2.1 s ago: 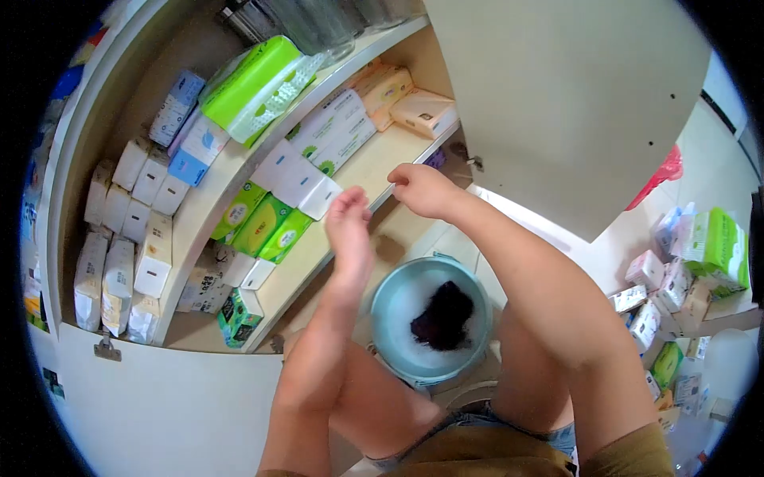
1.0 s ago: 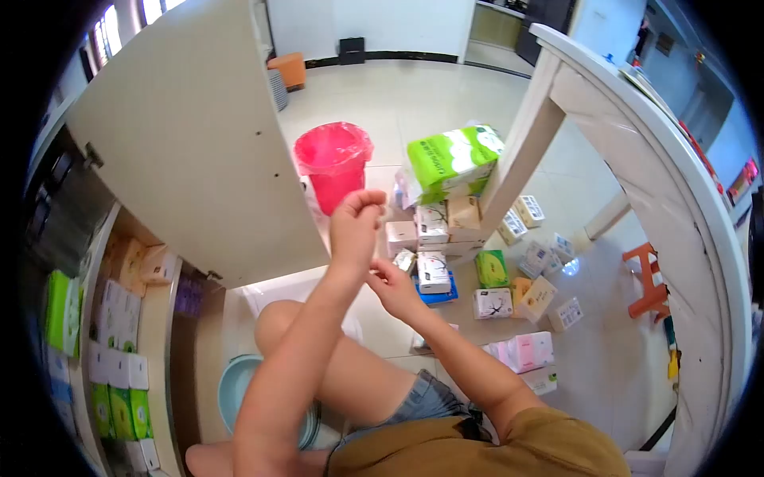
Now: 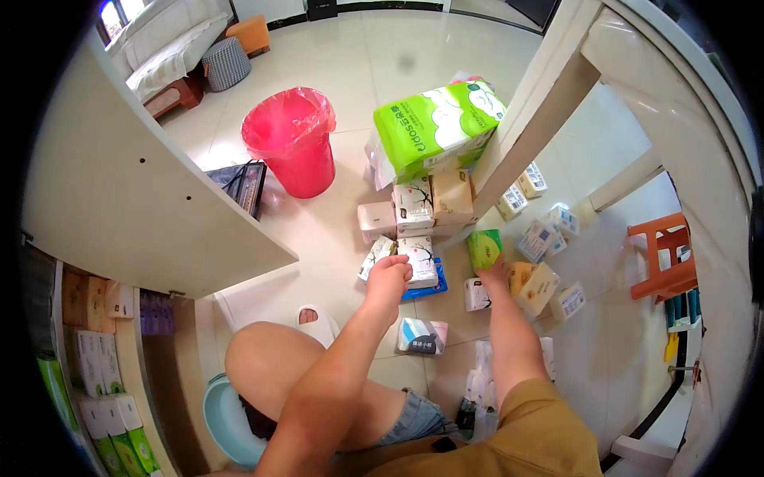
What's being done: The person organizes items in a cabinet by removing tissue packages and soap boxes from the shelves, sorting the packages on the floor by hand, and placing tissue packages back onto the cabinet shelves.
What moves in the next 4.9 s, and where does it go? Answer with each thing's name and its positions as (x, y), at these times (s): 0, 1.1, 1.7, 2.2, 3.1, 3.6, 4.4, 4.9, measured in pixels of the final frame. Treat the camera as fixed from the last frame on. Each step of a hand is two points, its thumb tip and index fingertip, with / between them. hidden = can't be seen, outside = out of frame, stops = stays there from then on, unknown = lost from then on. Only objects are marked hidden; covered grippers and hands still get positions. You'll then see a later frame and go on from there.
small green tissue pack: (485, 249) (461, 271) (330, 289) (242, 317) (355, 327) (355, 327) (355, 327) hidden
cream tissue pack: (452, 194) (452, 194) (452, 194) (452, 194) (452, 194) (453, 193) (411, 259) (133, 353)
left hand: (410, 264)/(408, 257) (371, 271)/(369, 261) (337, 283)/(297, 283) (211, 327)/(221, 308) (304, 262)/(310, 250) (313, 258)/(316, 247) (286, 280)/(289, 262) (124, 374)/(123, 356)
right hand: (477, 266)/(501, 249) (461, 277)/(486, 273) (345, 331)/(363, 291) (253, 304)/(253, 288) (445, 217)/(443, 227) (450, 203)/(449, 213) (437, 267)/(429, 266) (140, 341)/(145, 333)

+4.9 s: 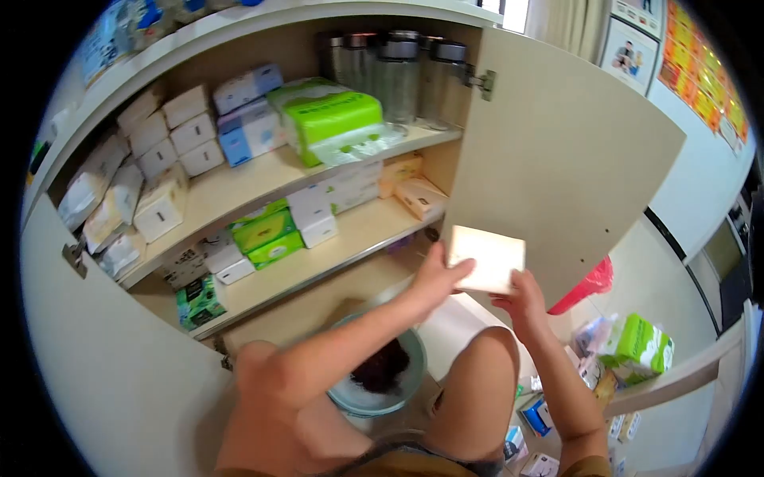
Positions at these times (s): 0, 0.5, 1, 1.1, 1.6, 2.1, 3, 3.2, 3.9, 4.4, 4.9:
cream tissue pack: (486, 260) (331, 242) (290, 236) (281, 233) (252, 225) (252, 219) hidden hidden hidden hidden hidden
left hand: (471, 257)/(461, 244) (273, 224)/(257, 210) (250, 224)/(250, 210) (274, 229)/(266, 216) (270, 238)/(265, 218) (256, 245)/(254, 231) (228, 223)/(219, 215) (227, 218)/(221, 213) (243, 229)/(233, 223) (359, 232)/(355, 222) (486, 273)/(490, 265)
right hand: (515, 270)/(504, 267) (357, 236)/(364, 229) (322, 220)/(318, 223) (312, 220)/(307, 223) (268, 209)/(269, 212) (277, 198)/(279, 197) (276, 204)/(272, 209) (281, 216)/(283, 199) (316, 240)/(312, 219) (407, 229)/(405, 213) (543, 347)/(543, 338)

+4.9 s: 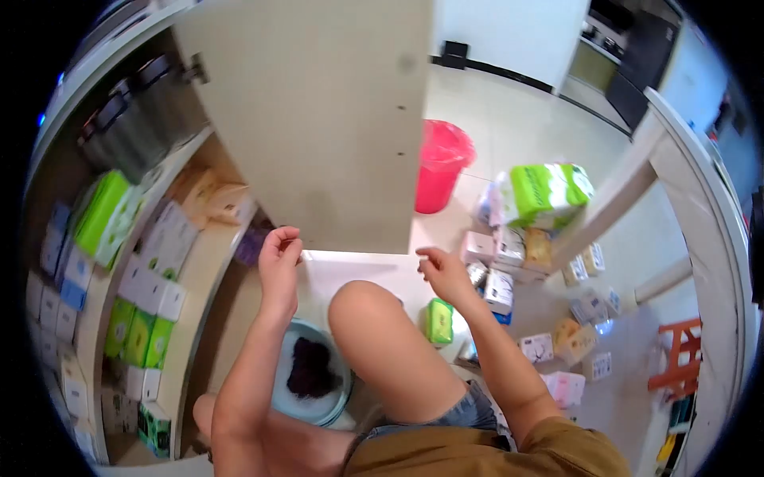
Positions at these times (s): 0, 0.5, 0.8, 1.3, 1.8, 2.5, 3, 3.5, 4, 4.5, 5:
beige tissue pack: (578, 343) (578, 343) (578, 343) (582, 335) (568, 328) (510, 343) stops
orange tissue pack: (565, 332) (565, 332) (565, 332) (565, 332) (567, 331) (569, 331) (566, 330) (563, 332) (562, 330) (562, 325) (537, 277)
left hand: (297, 239)/(297, 230) (526, 252)/(528, 247) (526, 270)/(529, 266) (538, 284)/(539, 284) (536, 282)/(536, 281) (534, 281)/(534, 280) (535, 277)/(535, 277) (531, 274)/(532, 273) (528, 271)/(528, 271) (527, 269)/(527, 269) (516, 263)/(508, 258)
right hand: (423, 262)/(420, 252) (489, 324)/(485, 321) (537, 322)/(540, 319) (566, 337)/(592, 339) (558, 340)/(584, 330) (557, 336)/(572, 326) (551, 341)/(576, 334) (564, 341)/(567, 343) (549, 345)/(570, 336) (554, 335)/(576, 325) (563, 289)/(536, 281)

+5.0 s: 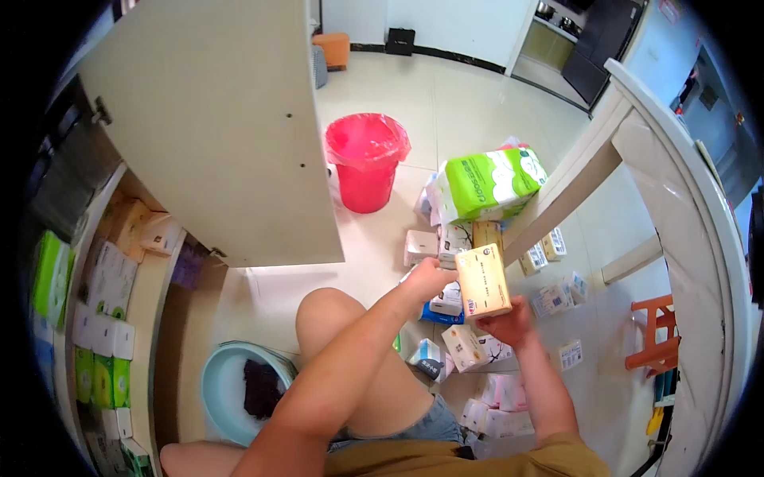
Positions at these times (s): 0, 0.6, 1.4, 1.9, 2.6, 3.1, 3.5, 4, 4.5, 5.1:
orange tissue pack: (482, 281) (330, 255) (148, 282) (125, 224) (126, 216) (123, 214) stops
large green and white tissue package: (493, 181) (493, 181) (493, 181) (493, 181) (493, 181) (493, 181) (493, 181) (493, 181) (493, 181) (487, 202)
left hand: (454, 270)/(446, 264) (326, 244)/(319, 223) (142, 296)/(153, 287) (112, 242)/(122, 239) (122, 227)/(127, 225) (125, 225)/(122, 220) (126, 231)/(115, 221) (171, 254)/(173, 243) (295, 201)/(308, 188) (440, 252)/(438, 242)
right hand: (513, 293)/(483, 285) (362, 248)/(340, 239) (156, 272)/(162, 271) (153, 267)/(157, 263) (146, 287)/(152, 276) (148, 287)/(153, 276) (149, 282)/(154, 271) (156, 251)/(160, 243) (288, 176)/(286, 163) (497, 238)/(497, 238)

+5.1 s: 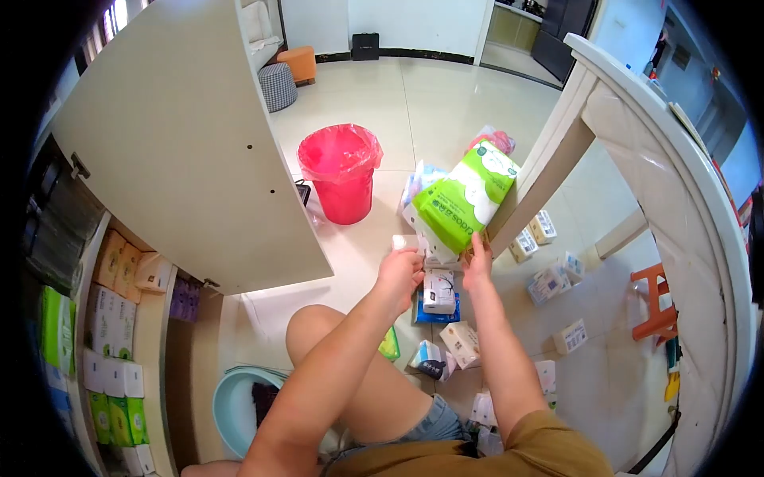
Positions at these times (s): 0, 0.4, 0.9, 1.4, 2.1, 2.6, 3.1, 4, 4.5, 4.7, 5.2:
orange tissue pack: (471, 237) (471, 237) (471, 237) (471, 237) (471, 240) (469, 266) (409, 270) (141, 316) (111, 272) (105, 260) (103, 245)
large green and white tissue package: (466, 197) (464, 198) (386, 231) (363, 258) stops
left hand: (420, 257)/(418, 246) (389, 245)/(381, 232) (350, 238)/(335, 223) (360, 233)/(349, 218) (376, 232)/(365, 221) (367, 239)/(357, 227) (337, 250)/(330, 235) (140, 318)/(147, 311) (108, 277)/(117, 277) (95, 260)/(104, 258) (91, 257)/(95, 249)
right hand: (480, 232)/(481, 231) (457, 223)/(458, 222) (392, 268)/(404, 252) (416, 260)/(418, 258) (479, 242)/(482, 249) (480, 267)/(475, 269) (416, 297)/(408, 276) (159, 283)/(166, 282) (170, 329)/(169, 314) (191, 350)/(187, 343) (199, 360)/(196, 358)

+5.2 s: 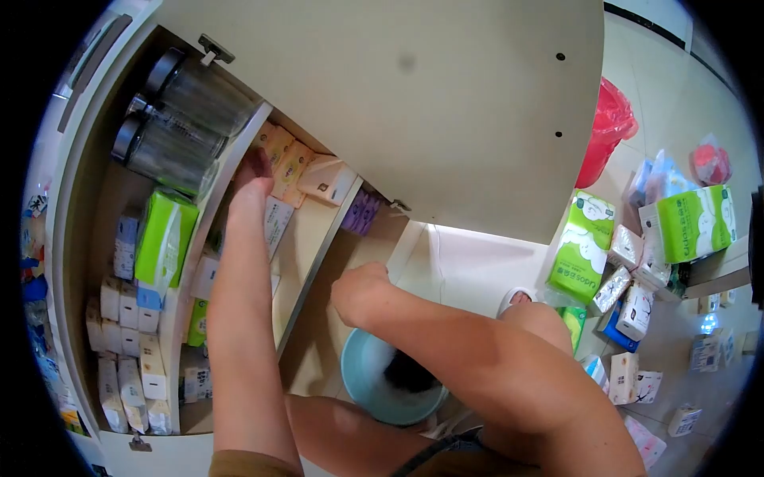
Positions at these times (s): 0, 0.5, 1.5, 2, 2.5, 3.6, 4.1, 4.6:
orange tissue pack: (259, 141) (258, 157) (258, 157) (258, 157) (258, 157) hidden hidden hidden
large green and white tissue package: (691, 223) (691, 223) (691, 223) (695, 223) (688, 243) (151, 414) (95, 290) (88, 279)
left hand: (241, 152)/(248, 144) (298, 175)/(304, 173) (644, 248)/(642, 231) (628, 248)/(627, 230) (613, 243)/(611, 228) (216, 450)/(180, 409) (112, 309)/(103, 298) (122, 276)/(104, 275)
right hand: (362, 305)/(358, 298) (359, 293)/(355, 282) (648, 260)/(650, 253) (677, 234)/(670, 248) (702, 258)/(699, 261) (261, 445)/(270, 442) (103, 266)/(108, 205) (142, 301)/(91, 255)

